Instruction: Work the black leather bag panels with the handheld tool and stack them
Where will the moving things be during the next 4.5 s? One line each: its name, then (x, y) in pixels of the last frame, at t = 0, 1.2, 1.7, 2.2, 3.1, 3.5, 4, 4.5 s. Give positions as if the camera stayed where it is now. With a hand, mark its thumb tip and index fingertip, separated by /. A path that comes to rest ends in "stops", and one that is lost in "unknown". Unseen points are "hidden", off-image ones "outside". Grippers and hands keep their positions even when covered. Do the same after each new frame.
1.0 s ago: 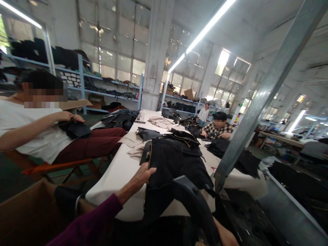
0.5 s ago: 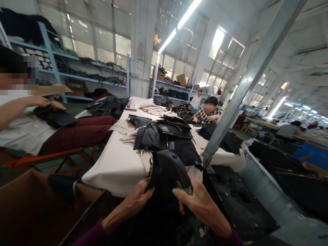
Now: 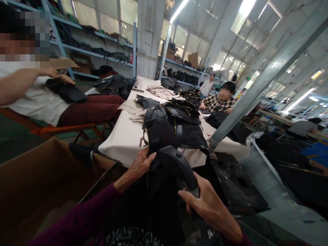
black handheld tool: (180, 169) hidden hidden (190, 164) (177, 164) (176, 161) (177, 146) (181, 141)
black leather bag panel with gold zipper: (161, 147) hidden hidden (151, 129) (150, 128) (148, 129) (146, 129) (145, 130)

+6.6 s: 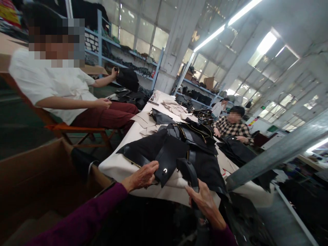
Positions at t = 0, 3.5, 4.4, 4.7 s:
black handheld tool: (189, 174) (197, 219) (187, 172) (193, 184)
black leather bag panel with gold zipper: (153, 150) (154, 149) (148, 143) (151, 144)
left hand: (151, 174)/(159, 173) (139, 156)/(138, 150) (147, 161)/(149, 156) (150, 174)/(158, 163)
right hand: (186, 184)/(188, 187) (197, 245)/(198, 245) (183, 187)/(185, 187) unknown

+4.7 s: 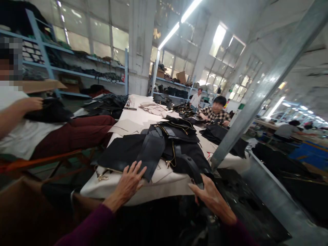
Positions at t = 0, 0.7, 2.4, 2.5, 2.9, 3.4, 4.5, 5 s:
black handheld tool: (179, 176) (197, 197) hidden hidden (194, 173) (168, 198) (159, 199) (158, 194)
black leather bag panel with gold zipper: (133, 153) (139, 162) (175, 135) (174, 137) (165, 144) (150, 156) (140, 159) (138, 159)
left hand: (140, 181)/(145, 169) (143, 156)/(143, 158) (174, 134)/(172, 136) (171, 138)/(170, 139) (152, 142)/(152, 143) (147, 178)/(147, 179) (141, 180)/(145, 181) (142, 180)/(146, 182)

